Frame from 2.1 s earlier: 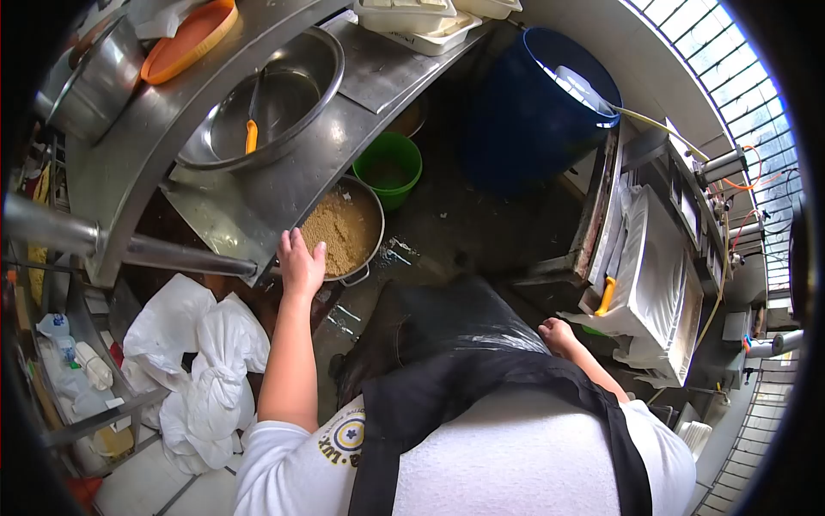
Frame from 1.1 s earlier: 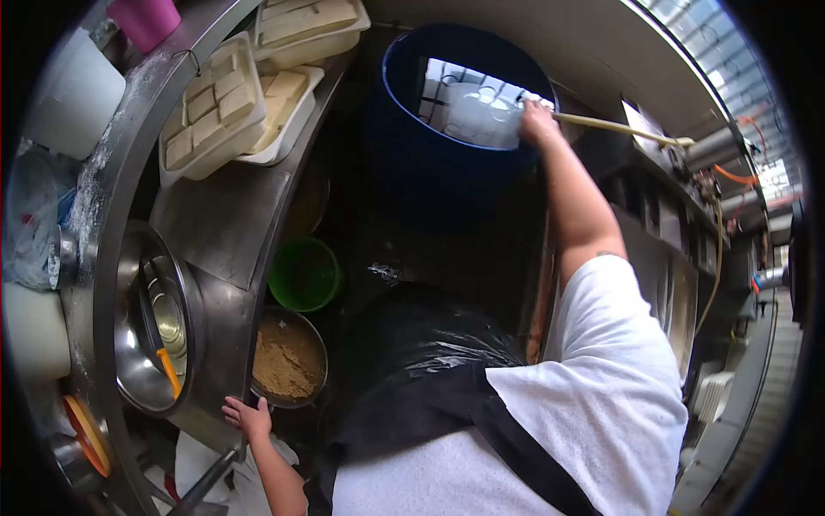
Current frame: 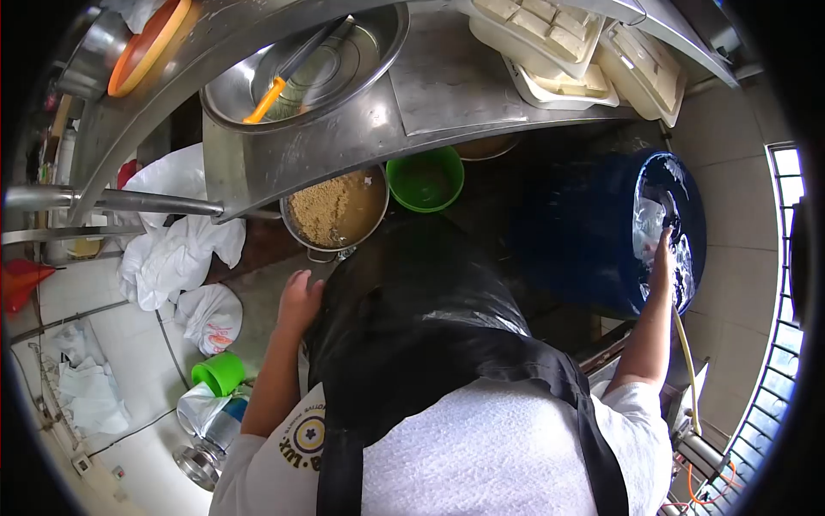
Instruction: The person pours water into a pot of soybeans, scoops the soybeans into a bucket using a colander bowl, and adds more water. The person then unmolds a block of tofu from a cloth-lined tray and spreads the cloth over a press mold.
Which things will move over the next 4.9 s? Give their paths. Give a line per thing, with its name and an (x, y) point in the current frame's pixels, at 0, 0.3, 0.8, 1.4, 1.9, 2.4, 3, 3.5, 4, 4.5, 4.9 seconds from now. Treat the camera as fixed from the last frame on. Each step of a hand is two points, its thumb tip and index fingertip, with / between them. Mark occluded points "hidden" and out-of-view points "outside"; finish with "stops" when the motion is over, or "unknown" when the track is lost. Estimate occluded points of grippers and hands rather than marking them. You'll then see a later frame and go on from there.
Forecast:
white plastic jug scoop: (651, 226) (665, 236) (644, 257) (373, 261) (356, 252) (350, 253) (438, 260) (471, 224) (489, 202) (503, 218) (603, 212)
left hand: (318, 284)/(306, 272) (309, 294)/(299, 286) (336, 255)/(327, 240) (344, 216)/(341, 208) (328, 219)/(327, 211) (324, 219)/(331, 207) (266, 266)/(267, 265) (276, 282)/(276, 283) (284, 287)/(285, 289) (290, 278)/(289, 279) (235, 238)/(207, 235)
right hand: (665, 231)/(658, 245) (690, 228)/(684, 238) (699, 276)/(689, 277) (342, 250)/(355, 207) (291, 244)/(316, 219) (295, 238)/(311, 204) (402, 225)/(425, 210) (431, 177)/(456, 178) (453, 134)/(481, 155) (451, 163)/(487, 176) (605, 158)/(625, 153)

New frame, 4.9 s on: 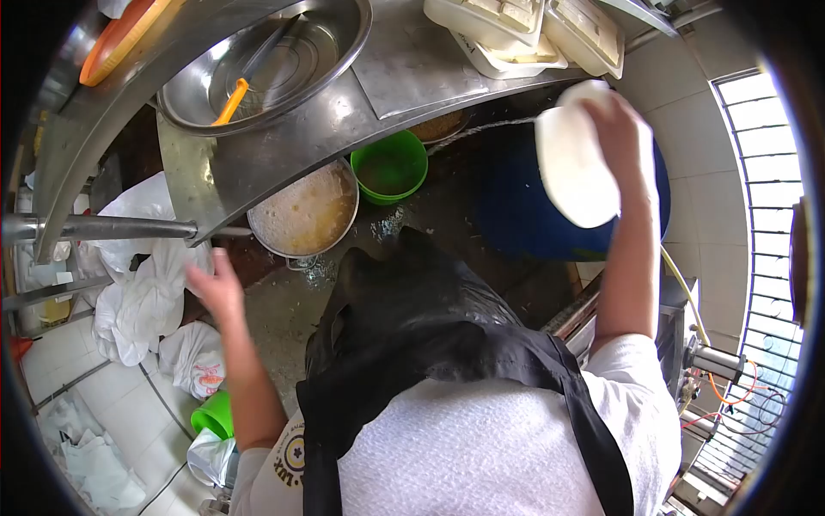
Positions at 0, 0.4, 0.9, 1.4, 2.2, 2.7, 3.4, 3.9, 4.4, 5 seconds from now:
white plastic jug scoop: (579, 157) (639, 176) (584, 142) stops
green plastic bucket: (389, 166) (389, 166) (389, 166) (397, 171) (378, 204) (345, 209) (351, 208) (345, 211) (342, 207) (339, 207)
left hand: (219, 251)/(187, 256) (128, 206)/(124, 221) (131, 213)/(125, 228) (128, 220)/(127, 227) (135, 209)/(129, 226) (138, 203)/(131, 221) stops
right hand: (585, 103)/(598, 98) (595, 136)/(601, 132) (423, 186)/(430, 190) (420, 191)/(424, 193) (389, 179)/(396, 184) (319, 188)/(343, 164) (310, 183)/(335, 170) (294, 193)/(315, 183) (279, 188)/(280, 165) (278, 191)/(281, 168)

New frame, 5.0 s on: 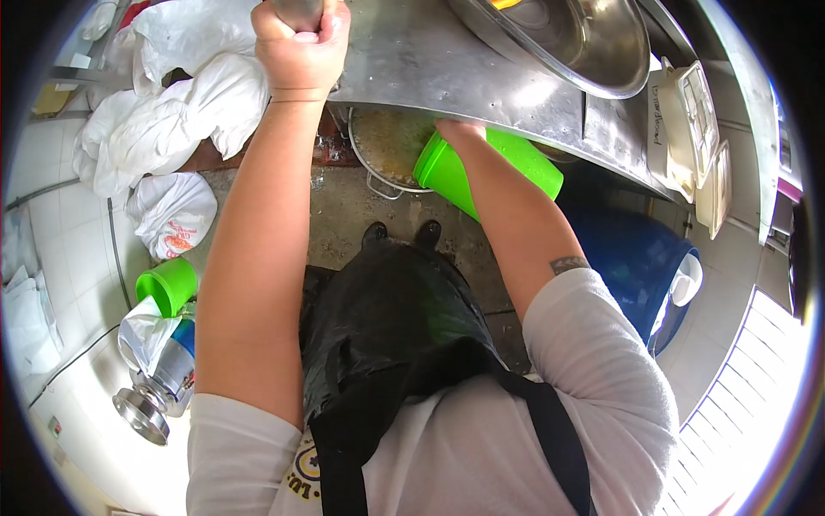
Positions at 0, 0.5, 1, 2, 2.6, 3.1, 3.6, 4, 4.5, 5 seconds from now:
white plastic jug scoop: (686, 280) (686, 280) (686, 280) (686, 280) (686, 280) (686, 280) (686, 280) (686, 280) (694, 308) (700, 355)
green plastic bucket: (487, 174) (498, 189) (503, 190) (486, 172) (496, 191) (511, 207) (508, 160) stops
left hand: outside/(296, 9) outside/(295, 8) outside/(296, 10) outside/(298, 9) outside/(290, 15) outside/(302, 12) outside/(240, 39) (289, 30)/(261, 53) (479, 236)/(461, 237) (496, 244)/(482, 239)
right hand: (437, 112)/(451, 91) (495, 194)/(519, 170) (467, 185)/(499, 155) (433, 128)/(455, 99) (533, 222)/(543, 223) (530, 242)/(531, 246) (597, 252)/(600, 252) (668, 288)/(662, 297) (669, 297)/(676, 299) (703, 363)/(696, 368)

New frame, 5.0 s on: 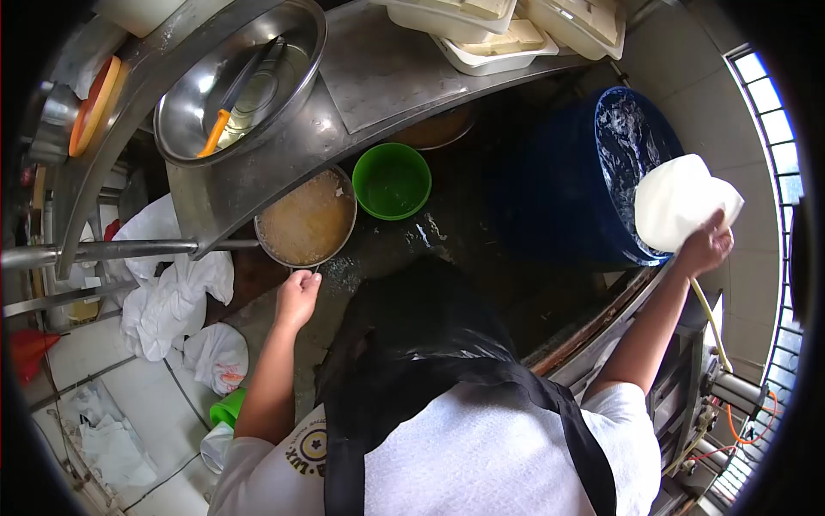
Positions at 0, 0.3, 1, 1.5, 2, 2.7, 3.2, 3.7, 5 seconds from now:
white plastic jug scoop: (683, 204) (642, 243) (453, 245) (460, 202) (658, 173) (618, 159) stops
green plastic bucket: (392, 181) (392, 181) (392, 181) (392, 181) (392, 181) (392, 181) (393, 182) (393, 210) (328, 240)
left hand: (315, 276)/(311, 278) (407, 224)/(391, 208) (416, 199)/(419, 188) (420, 180)/(422, 176) (321, 184)/(304, 134) (317, 190)/(307, 133) (303, 182)/(307, 134) (304, 189)/(304, 143) (121, 225)/(119, 241)
right hand: (718, 208)/(718, 223) (693, 231)/(707, 221) (439, 220)/(434, 184) (479, 176)/(494, 140) (684, 160)/(704, 154) (441, 181)/(453, 180) (410, 200)/(416, 201) (416, 213)/(438, 214) (307, 218)/(332, 187)

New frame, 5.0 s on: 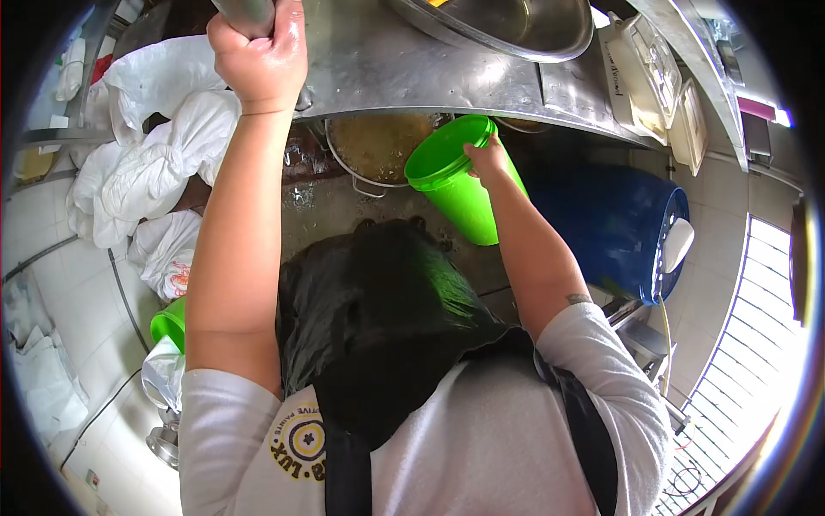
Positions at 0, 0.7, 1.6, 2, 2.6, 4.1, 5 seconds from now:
green plastic bucket: (467, 178) (464, 176) (464, 169) (467, 170) (474, 176) (483, 146) (483, 146)
left hand: outside/(257, 16) outside/(254, 11) outside/(254, 11) outside/(248, 12) outside/(275, 12) (297, 2)/(264, 32) (293, 45)/(267, 50)
right hand: (464, 148)/(494, 132) (441, 137)/(470, 119) (425, 134)/(449, 111) (431, 132)/(458, 110) (460, 162)/(487, 143) (495, 227)/(496, 232) (458, 204)/(461, 202)

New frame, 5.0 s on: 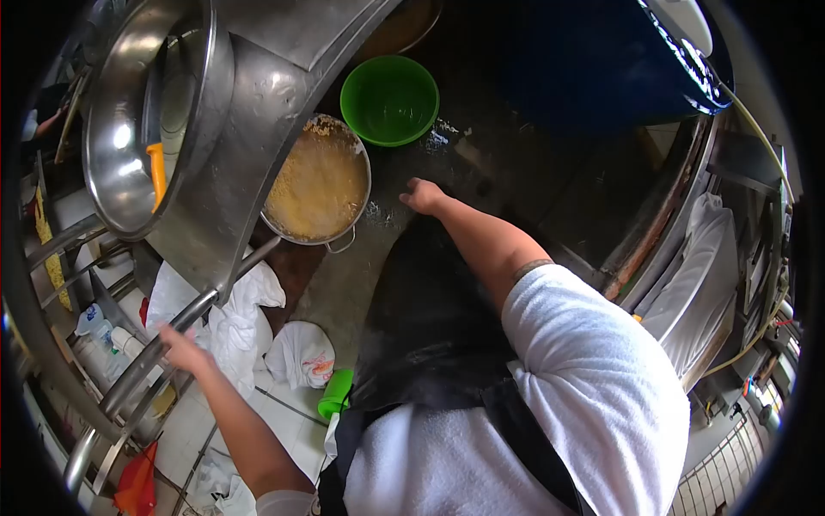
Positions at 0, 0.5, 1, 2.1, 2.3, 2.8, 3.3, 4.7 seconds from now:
left hand: (161, 322)/(164, 322) (297, 243)/(289, 250) (289, 237)/(301, 234) (289, 234)/(300, 241) stops
right hand: (402, 197)/(411, 184) (365, 175)/(380, 163) (356, 158)/(363, 152) (356, 159)/(364, 158) (357, 161)/(367, 159) (356, 153)/(362, 141) (306, 148)/(290, 136) (294, 177)/(294, 171)

